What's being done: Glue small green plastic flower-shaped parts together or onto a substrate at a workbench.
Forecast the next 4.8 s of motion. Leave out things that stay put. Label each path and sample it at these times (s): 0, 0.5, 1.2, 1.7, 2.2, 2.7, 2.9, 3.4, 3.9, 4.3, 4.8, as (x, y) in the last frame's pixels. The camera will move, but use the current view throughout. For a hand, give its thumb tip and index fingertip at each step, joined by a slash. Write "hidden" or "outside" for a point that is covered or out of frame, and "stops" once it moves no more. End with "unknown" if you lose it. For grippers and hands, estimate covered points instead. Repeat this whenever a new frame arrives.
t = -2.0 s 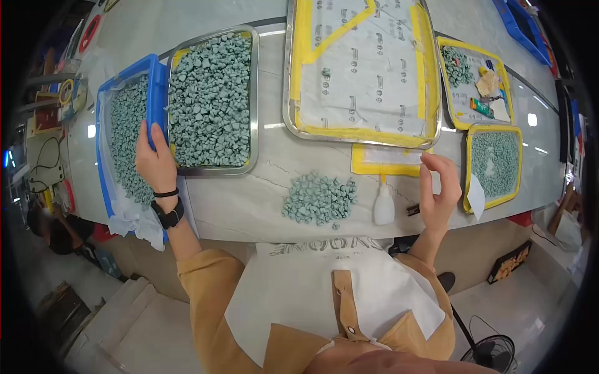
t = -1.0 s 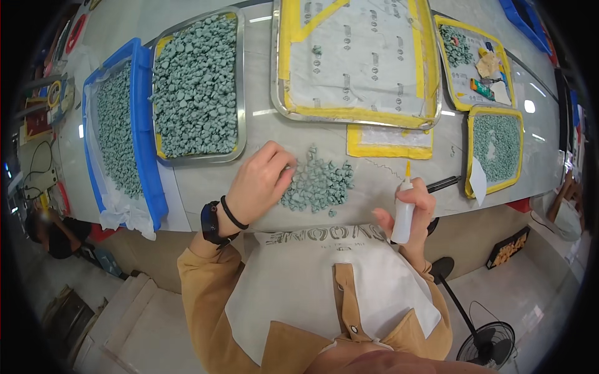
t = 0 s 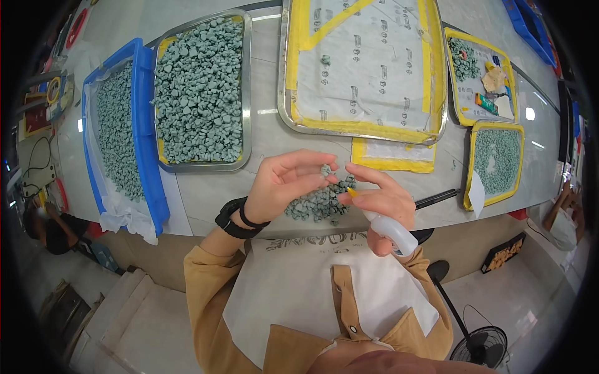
white glue bottle with yellow nozzle: (390, 230) (384, 222) (383, 221) (382, 201) (394, 199) stops
small green plastic flower part: (326, 171) (328, 176) (325, 177) (317, 175) (314, 173) (339, 215) (340, 216) (337, 192) (343, 190) (336, 188) (334, 118)
left hand: (318, 180)/(328, 158) (317, 185)/(328, 165) (315, 183)/(326, 164) (309, 182)/(320, 163) (307, 179)/(318, 161) (328, 216)/(348, 193) (328, 215)/(350, 194) (329, 204)/(342, 183) (327, 196)/(336, 189) (324, 193)/(336, 181) (342, 148)/(346, 111)
right hand: (377, 259)/(354, 198) (359, 215)/(347, 193) (362, 212)/(348, 196) (390, 187)/(384, 178) (457, 172)/(459, 169) (357, 200)/(360, 193) (350, 202)/(353, 196) (352, 209)/(357, 201) (343, 198)/(351, 193) (345, 192)/(347, 189) (398, 180)/(401, 163)

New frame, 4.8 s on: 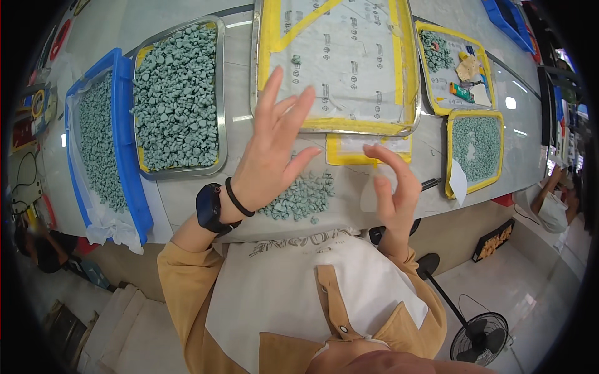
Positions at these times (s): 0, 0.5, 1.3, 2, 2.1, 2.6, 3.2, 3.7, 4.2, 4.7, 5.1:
white glue bottle with yellow nozzle: (372, 193) (372, 193) (387, 209) (370, 213) (370, 212) (375, 214) (356, 190) (372, 186) stops
small green plastic flower part: (304, 115) (296, 52) stops
small green plastic flower part: hidden hidden (307, 164) (316, 175) (315, 175) (313, 174) (306, 177) (311, 188) (329, 204) (328, 207) (320, 185)
left hand: (314, 144)/(314, 108) (276, 140)/(276, 122) (297, 167)/(307, 150) (309, 187)/(314, 163) (309, 187)/(314, 163) (304, 182)/(312, 162) (297, 185)/(306, 167) (301, 194)/(309, 173) (320, 211)/(336, 187) (318, 214)/(333, 189) (313, 196)/(320, 174)
right hand: (373, 172)/(375, 155) (380, 205)/(398, 159) (375, 239)/(357, 180) (355, 216)/(331, 188) (353, 213)/(332, 190) (361, 221)/(337, 187) (367, 184)/(358, 167) (436, 156)/(439, 152) (359, 193)/(364, 185) (342, 195)/(343, 189) (346, 192)/(350, 184)

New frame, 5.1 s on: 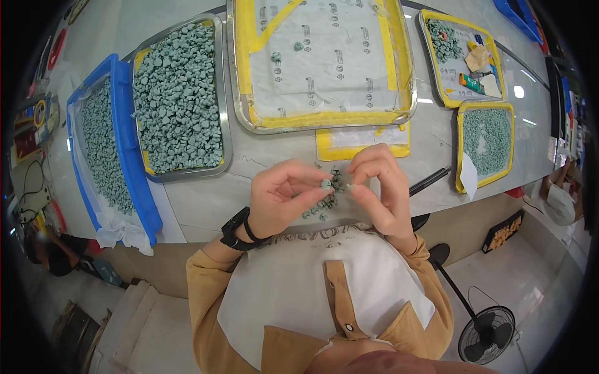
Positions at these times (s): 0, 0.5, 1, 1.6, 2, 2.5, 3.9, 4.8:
small green plastic flower part: (327, 184) (328, 189) (326, 184) (326, 186) (326, 191) (303, 180) (314, 186) (313, 98)
tan tape-wrapped block: (478, 58) (478, 58) (478, 58) (478, 58) (478, 58) (475, 56) (424, 172) (429, 99)
right hand: (353, 191)/(358, 183) (332, 192)/(337, 185) (336, 189)/(339, 183) (334, 193)/(337, 187) (335, 192)/(339, 187) (480, 64)/(485, 60) (433, 171)/(434, 161) (373, 209)/(372, 168)

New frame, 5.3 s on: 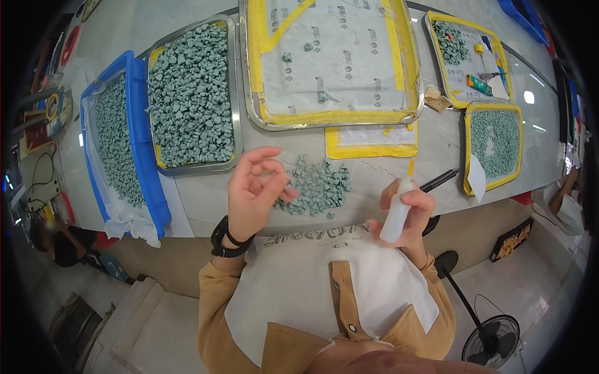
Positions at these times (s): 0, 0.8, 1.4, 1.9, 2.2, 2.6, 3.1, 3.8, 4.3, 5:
white glue bottle with yellow nozzle: (398, 213) (393, 221) (393, 222) (403, 221) (377, 190) (373, 184) (373, 184) hidden hidden hidden
small green plastic flower part: hidden (332, 181) (333, 183) (332, 181) (335, 175) (331, 183) (337, 191) (339, 192) (340, 186) (336, 178)
left hand: (284, 175)/(281, 160) (321, 186)/(335, 167) (321, 187)/(336, 168) (322, 184)/(338, 167) (322, 179)/(341, 164) (318, 186)/(336, 169) (328, 196)/(343, 178) (328, 198)/(340, 179) (327, 191)/(336, 178) (328, 187)/(334, 172)
right hand: (366, 215)/(397, 195) (376, 238)/(357, 196) (372, 221)/(358, 199) (384, 227)/(376, 196) (386, 180)/(376, 163) (455, 153)/(458, 148) (387, 189)/(392, 182) (354, 196)/(357, 191) (347, 188)/(350, 184) (348, 184)/(349, 178)

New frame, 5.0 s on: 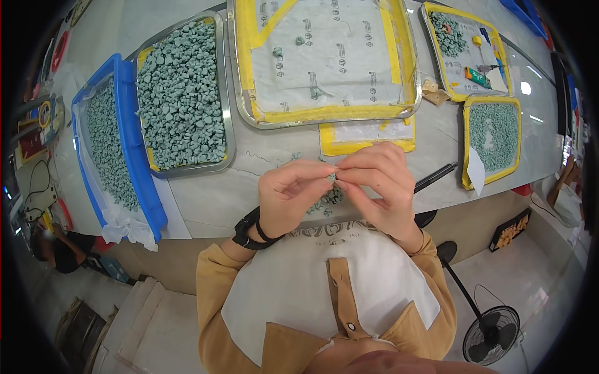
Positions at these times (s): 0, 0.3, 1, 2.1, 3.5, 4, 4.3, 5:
small green plastic flower part: (332, 177) (330, 174) (331, 187) (330, 190) (314, 182) hidden hidden hidden
white paper slip: (476, 171) (476, 171) (476, 171) (476, 171) (476, 171) (473, 170) (473, 170) (485, 196)
left hand: (324, 186)/(330, 170) (320, 184)/(327, 167) (327, 194)/(330, 178) (328, 201)/(330, 181) (303, 186)/(308, 175) (271, 137)/(279, 116) (262, 147)/(271, 130) (259, 154)/(271, 143)
right hand: (345, 182)/(346, 177) (346, 178)/(340, 173) (346, 187)/(343, 182) (346, 189)/(344, 184) (331, 194)/(336, 187) (462, 184)/(494, 167) (458, 187)/(488, 163) (472, 175)/(477, 162)

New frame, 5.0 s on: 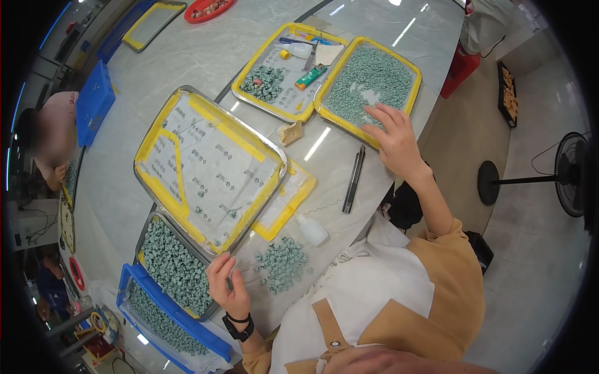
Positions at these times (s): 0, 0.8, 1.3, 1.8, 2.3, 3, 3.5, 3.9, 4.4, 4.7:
small yellow-rimmed tray of tiny green parts: (369, 91) (368, 93) (377, 94) (393, 100) (384, 109) stops
white paper slip: (413, 130) (447, 130) stops
handful of tiny green plastic parts: hidden hidden hidden hidden hidden (359, 93) (401, 88) (403, 94) (355, 143) (346, 148)
right hand: (379, 137)/(368, 126) (404, 115)/(417, 101) (413, 108)/(419, 99) (429, 102)/(428, 90) (418, 92)/(408, 78) (347, 92)/(352, 90) (399, 63)/(397, 74) (403, 71)/(403, 81) (344, 107)/(353, 129) (342, 117)/(345, 136)

